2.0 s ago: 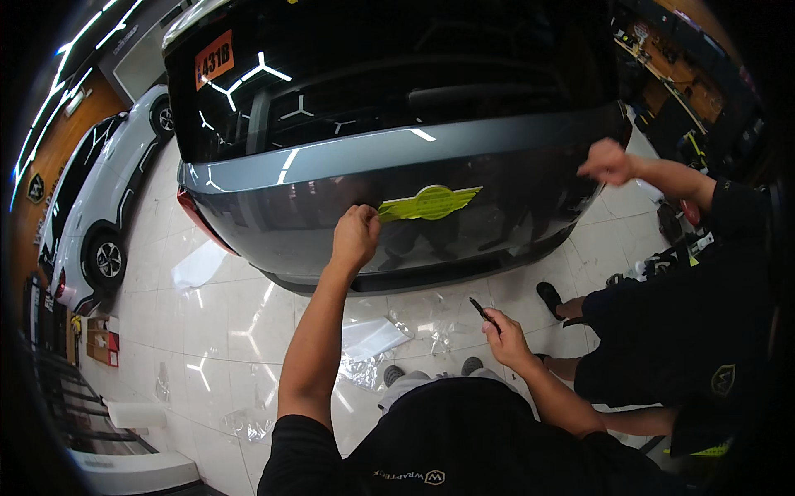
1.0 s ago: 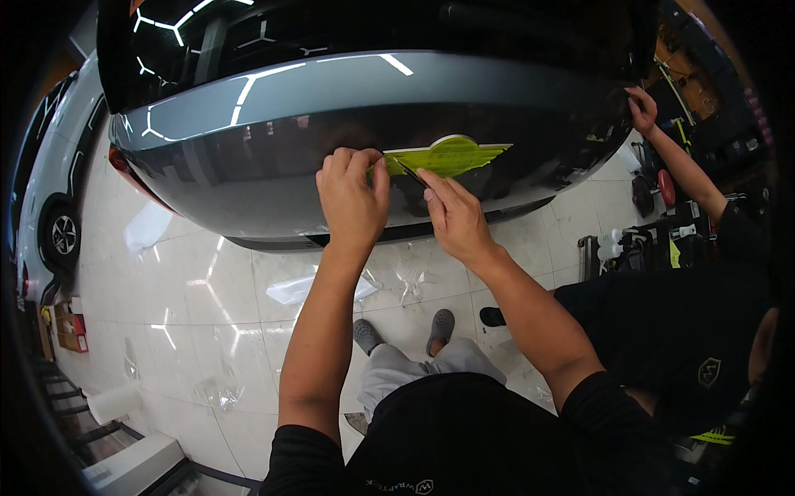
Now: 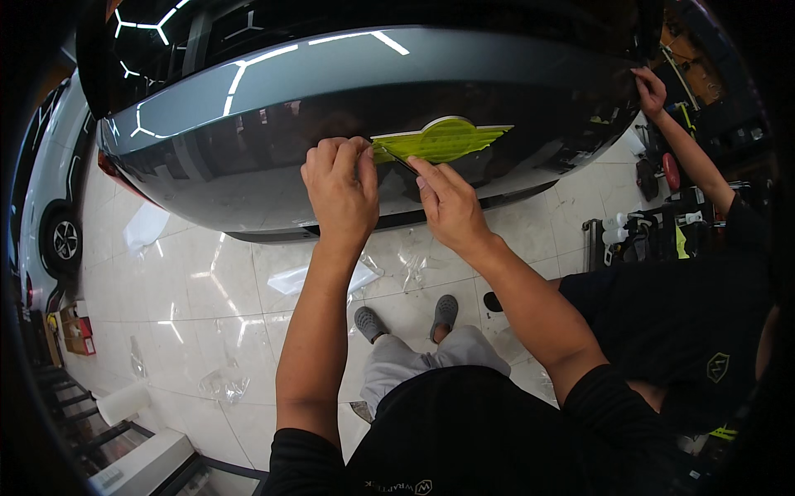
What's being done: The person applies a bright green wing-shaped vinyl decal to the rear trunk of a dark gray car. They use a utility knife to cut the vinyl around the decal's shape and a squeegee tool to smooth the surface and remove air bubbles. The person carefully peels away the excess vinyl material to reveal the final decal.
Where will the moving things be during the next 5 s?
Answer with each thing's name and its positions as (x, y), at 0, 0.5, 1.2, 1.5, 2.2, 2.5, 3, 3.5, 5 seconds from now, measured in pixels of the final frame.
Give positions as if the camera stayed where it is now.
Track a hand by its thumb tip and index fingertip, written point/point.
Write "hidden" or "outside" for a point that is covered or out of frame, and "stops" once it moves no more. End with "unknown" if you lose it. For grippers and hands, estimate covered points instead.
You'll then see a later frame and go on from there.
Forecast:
slim utility knife: (409, 167) (412, 171) (413, 172) (410, 171) (408, 170) (409, 169) (407, 171) (412, 174) (426, 179)
right hand: (423, 182)/(414, 157) (426, 188)/(417, 162) (425, 188)/(418, 164) (422, 188)/(416, 164) (422, 185)/(415, 161) (424, 184)/(416, 160) (423, 186)/(415, 162) (425, 191)/(420, 167) (437, 192)/(431, 170)

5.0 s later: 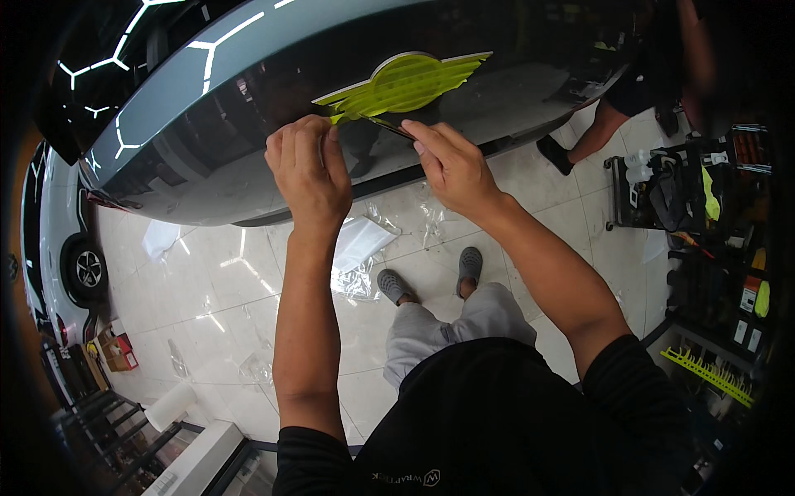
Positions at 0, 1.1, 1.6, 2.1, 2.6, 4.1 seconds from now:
slim utility knife: (404, 133) (476, 167) (537, 226) (541, 204) (535, 220) (449, 175)
green vinyl offcut: (335, 119) (336, 135) (355, 138) (358, 139) (356, 139) (386, 198)
left hand: (331, 129)/(330, 122) (347, 111)/(349, 120) (339, 108)/(338, 112) (343, 118)/(339, 119) (339, 123)/(344, 122) (396, 166)/(394, 166)
right hand: (421, 146)/(407, 122) (486, 184)/(480, 165) (542, 231)/(536, 219) (547, 211)/(539, 200) (541, 228)/(533, 216) (472, 189)/(451, 160)

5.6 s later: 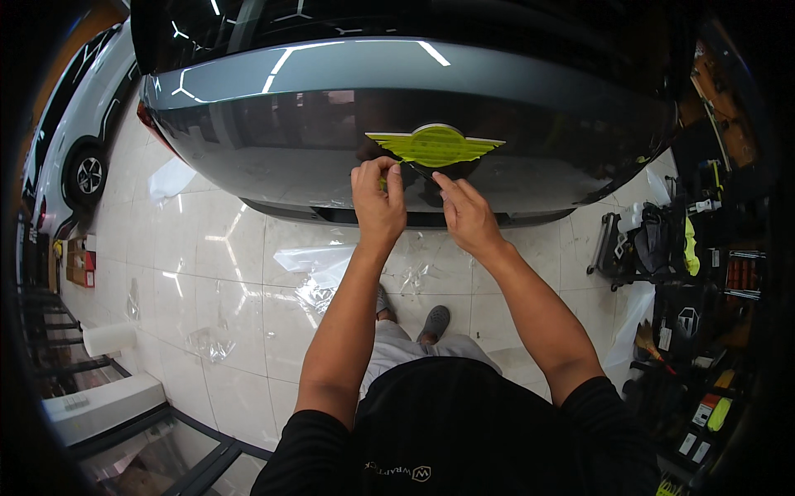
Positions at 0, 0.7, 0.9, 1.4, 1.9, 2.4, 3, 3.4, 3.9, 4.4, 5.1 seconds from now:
slim utility knife: (434, 181) (443, 171) (444, 168) (447, 169) (447, 170) (487, 267) (455, 278) (558, 295) (501, 359) (498, 305) (548, 323)
green vinyl offcut: (384, 182) (385, 182) (386, 182) (388, 186) (388, 197) (417, 248) (446, 301) (536, 312) (487, 375) (481, 316) hidden
left hand: (396, 167)/(394, 166) (400, 169)/(397, 168) (401, 169)/(398, 168) (403, 173)/(399, 172) (406, 180)/(399, 189) (397, 160)/(393, 168) (437, 285)/(451, 283) (397, 208)/(394, 172) (386, 174)/(384, 145) (474, 298)/(475, 295) (393, 166)/(390, 143)
right hand: (447, 200)/(438, 176) (462, 193)/(449, 166) (464, 191)/(452, 162) (469, 188)/(453, 162) (468, 189)/(454, 165) (494, 277)/(490, 264) (447, 283)/(449, 277) (545, 296)/(542, 302) (496, 364)/(497, 366) (488, 320)/(493, 314) (540, 333)/(541, 327)

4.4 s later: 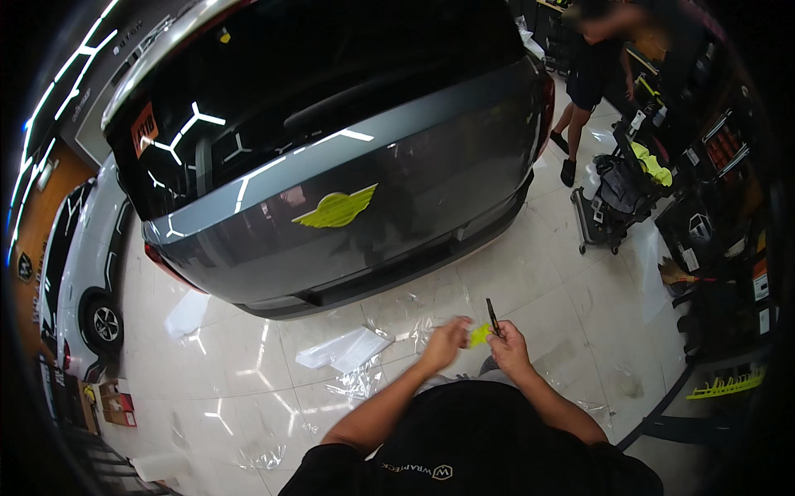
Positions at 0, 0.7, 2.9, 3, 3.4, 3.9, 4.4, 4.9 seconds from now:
slim utility knife: (493, 319) (556, 313) (508, 420) (543, 401) (463, 313) (462, 278) (399, 240) (343, 234)
green vinyl offcut: (479, 335) hidden hidden hidden hidden hidden hidden (422, 415)
left hand: (463, 322)/(466, 319) (347, 241)/(337, 224) (283, 433)/(288, 423) (288, 423)/(288, 415) (274, 410)/(276, 409) (238, 394)/(231, 395) (131, 185)/(124, 186) (153, 163)/(141, 174)
right hand: (491, 336)/(492, 329) (552, 326)/(551, 320) (508, 418)/(504, 410) (543, 403)/(540, 388) (459, 322)/(461, 299) (461, 278)/(458, 263) (400, 250)/(396, 239) (345, 231)/(347, 231)

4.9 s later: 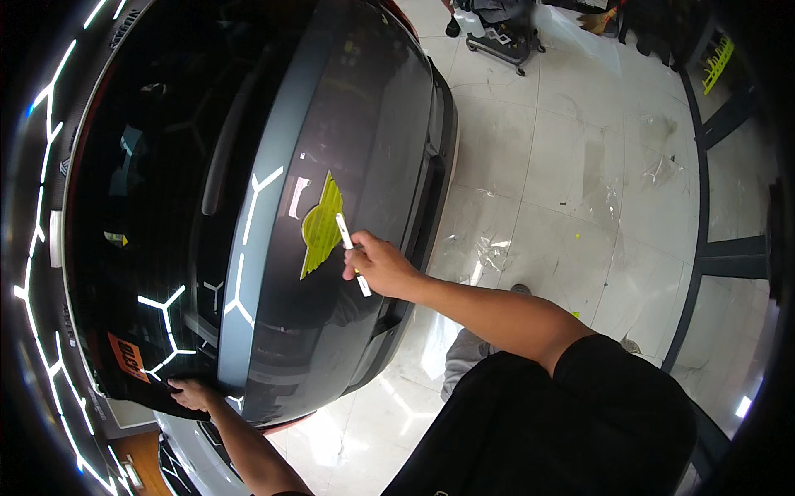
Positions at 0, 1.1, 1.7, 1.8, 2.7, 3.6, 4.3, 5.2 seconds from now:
slim utility knife: (353, 254) (329, 245) (328, 243) (328, 243) (331, 244) (329, 234) (330, 239) (329, 252)
right hand: (351, 250)/(352, 248) (323, 231)/(317, 239) (323, 227)/(314, 236) (323, 227)/(315, 236) (340, 247)/(309, 215) (346, 234)/(310, 218) (349, 234)/(312, 222) (318, 239)/(311, 250)

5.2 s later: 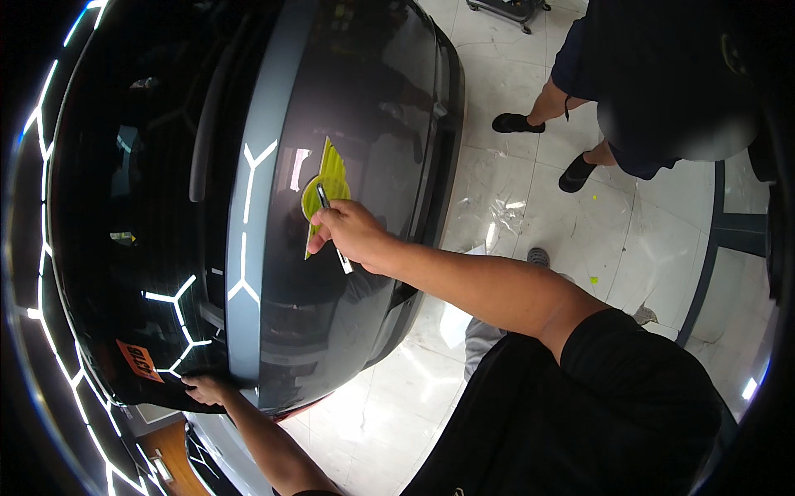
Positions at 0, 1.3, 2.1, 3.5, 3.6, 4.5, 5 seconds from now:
slim utility knife: (334, 228) (350, 223) (346, 233) (335, 231) (336, 232) (347, 232) (364, 192)
right hand: (320, 215)/(314, 228) (337, 207)/(338, 218) (335, 219)/(333, 229) (319, 213)/(319, 230) (319, 215)/(319, 231) (345, 239)/(347, 235) (380, 197)/(367, 181)

